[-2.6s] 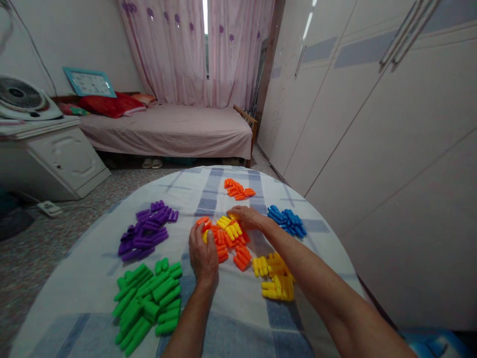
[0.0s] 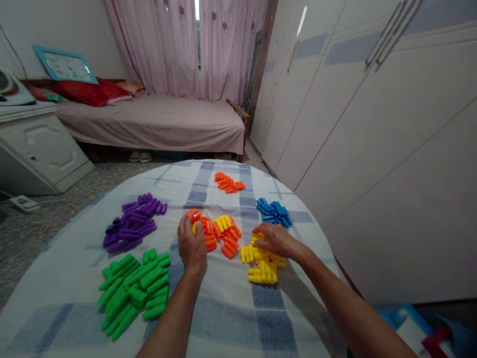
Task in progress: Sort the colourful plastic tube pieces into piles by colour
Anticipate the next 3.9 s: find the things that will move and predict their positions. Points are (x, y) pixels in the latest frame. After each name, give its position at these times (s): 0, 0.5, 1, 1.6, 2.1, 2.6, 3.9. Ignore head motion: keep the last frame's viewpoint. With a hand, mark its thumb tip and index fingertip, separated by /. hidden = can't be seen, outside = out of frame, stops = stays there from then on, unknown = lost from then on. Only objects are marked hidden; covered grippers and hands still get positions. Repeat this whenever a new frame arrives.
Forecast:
yellow tube piece: (224, 223) (221, 220) (256, 231) hidden hidden hidden hidden
yellow tube piece: hidden hidden (221, 219) (221, 219) (237, 210) (258, 237) (258, 237)
right hand: (256, 241)/(252, 234) (222, 226)/(215, 217) (253, 224)/(244, 222) (232, 224)/(223, 219) (239, 215)/(234, 205) (272, 253)/(267, 241) (218, 250)/(219, 233)

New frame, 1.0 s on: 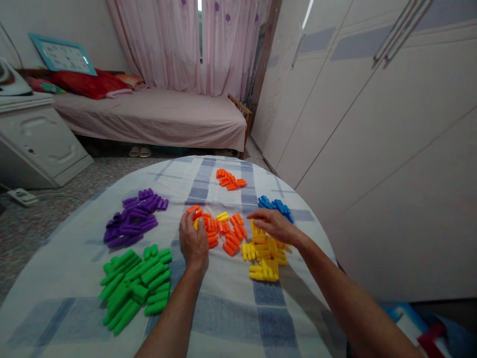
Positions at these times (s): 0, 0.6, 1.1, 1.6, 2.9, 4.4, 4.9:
yellow tube piece: (222, 216) (222, 216) (239, 207) (259, 235) stops
left hand: (199, 220)/(196, 211) (199, 219)/(196, 210) (199, 220)/(196, 210) (199, 220)/(197, 210) (196, 222)/(194, 214) (204, 229)/(203, 227) (202, 228)/(203, 227)
right hand: (256, 222)/(246, 220) (234, 221)/(225, 216) (241, 212)/(236, 202) (275, 251)/(269, 239) (220, 248)/(222, 230) (217, 256)/(209, 258) unknown

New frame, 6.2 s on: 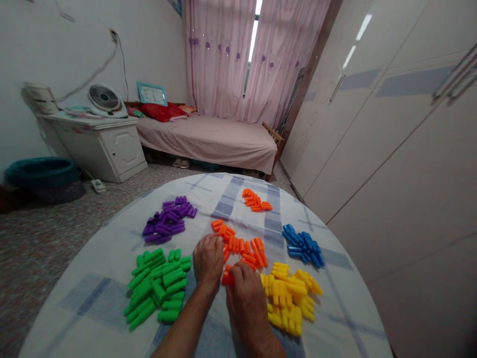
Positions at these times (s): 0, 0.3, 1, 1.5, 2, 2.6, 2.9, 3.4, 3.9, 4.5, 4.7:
orange tube piece: (229, 276) (253, 249) (261, 204) (264, 204) (264, 204) hidden hidden hidden hidden hidden hidden
orange tube piece: (260, 258) (260, 258) (260, 258) (259, 254) (259, 234) (267, 207) (266, 210) hidden hidden hidden hidden
orange tube piece: (257, 245) (257, 245) (257, 245) (257, 245) (257, 245) (257, 245) (257, 245) (258, 221) (263, 205) hidden hidden
orange tube piece: hidden hidden (244, 242) (244, 242) (244, 242) (244, 242) (244, 242) (244, 242) (244, 242) (250, 220) (250, 208)
right hand: (237, 280)/(230, 276) (253, 257)/(251, 249) (263, 207)/(263, 203) (263, 267)/(252, 241) (261, 243)/(253, 226) (268, 207)/(269, 203) (267, 218)/(266, 211) (263, 221)/(259, 220) (258, 220)/(254, 216) (250, 226)/(246, 216) (251, 212)/(248, 205)

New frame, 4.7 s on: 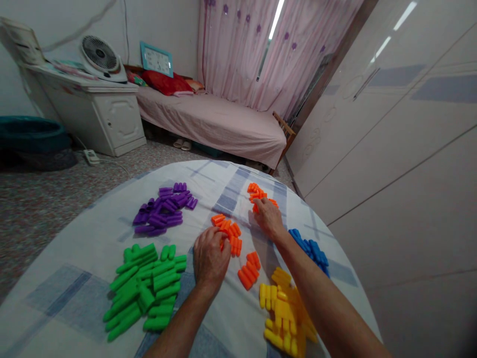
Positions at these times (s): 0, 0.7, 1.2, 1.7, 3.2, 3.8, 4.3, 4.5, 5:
orange tube piece: (253, 262) (252, 265) (261, 234) (264, 216) hidden hidden hidden hidden hidden
orange tube piece: (236, 247) (236, 247) (236, 247) (236, 247) (235, 246) (267, 202) hidden hidden hidden
orange tube piece: (235, 230) (235, 230) (235, 230) (235, 230) (235, 230) (235, 230) (231, 232) (232, 230) (256, 201)
left hand: (225, 240)/(228, 238) (225, 240)/(228, 238) (224, 239)/(228, 238) (225, 240)/(228, 238) (222, 241)/(228, 238) (221, 241)/(228, 235) (220, 240)/(225, 230) stops
right hand: (256, 211)/(253, 202) (260, 274)/(243, 260) (265, 233)/(256, 229) (255, 237)/(251, 230) (236, 258)/(232, 238) (265, 206)/(268, 197) (234, 241)/(227, 227) (234, 239)/(233, 231) (256, 204)/(255, 196)

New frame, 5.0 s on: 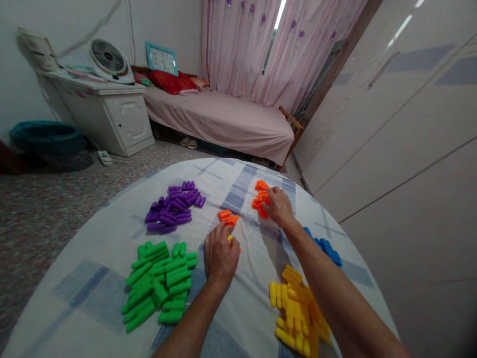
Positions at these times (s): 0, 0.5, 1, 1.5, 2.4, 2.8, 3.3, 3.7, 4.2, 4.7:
yellow tube piece: (230, 239) (230, 239) (230, 239) (230, 239) (225, 238) (256, 228) (286, 281) (268, 259) stops
orange tube piece: (232, 220) (232, 221) (265, 196) hidden hidden hidden hidden hidden hidden hidden
orange tube piece: (237, 253) (237, 253) (237, 253) (237, 253) (237, 253) (237, 253) (237, 253) (229, 252) (269, 211) (251, 214)
left hand: (231, 239)/(234, 228) (230, 237)/(232, 225) (231, 240)/(235, 228) (228, 238)/(230, 226) (209, 226)/(208, 215) (212, 225)/(213, 215) (215, 225)/(220, 217) (213, 224)/(219, 216) (217, 225)/(222, 218) (247, 252)/(246, 241)
right hand: (265, 202)/(263, 194) (233, 224)/(231, 221) (266, 198)/(263, 192) (225, 221)/(220, 214) (223, 247)/(222, 229) (254, 239)/(249, 223) (295, 297)/(287, 274) (230, 258)/(226, 249) (271, 206)/(274, 194) (344, 315)/(337, 295)

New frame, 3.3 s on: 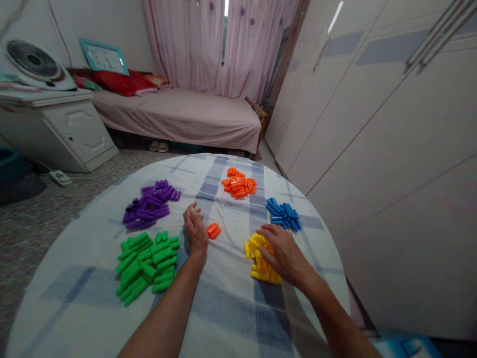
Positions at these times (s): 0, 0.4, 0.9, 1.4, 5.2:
yellow tube piece: (257, 239) (242, 227) stops
orange tube piece: (213, 231) (209, 230) (237, 190) (221, 194) (221, 194)
left hand: (191, 210)/(196, 203) (189, 210)/(195, 204) (193, 210)/(198, 204) (224, 226)/(224, 219) unknown
right hand: (261, 245)/(255, 232) (209, 235)/(206, 229) (237, 185)/(239, 175) (299, 250)/(297, 240) (293, 253)/(290, 242)

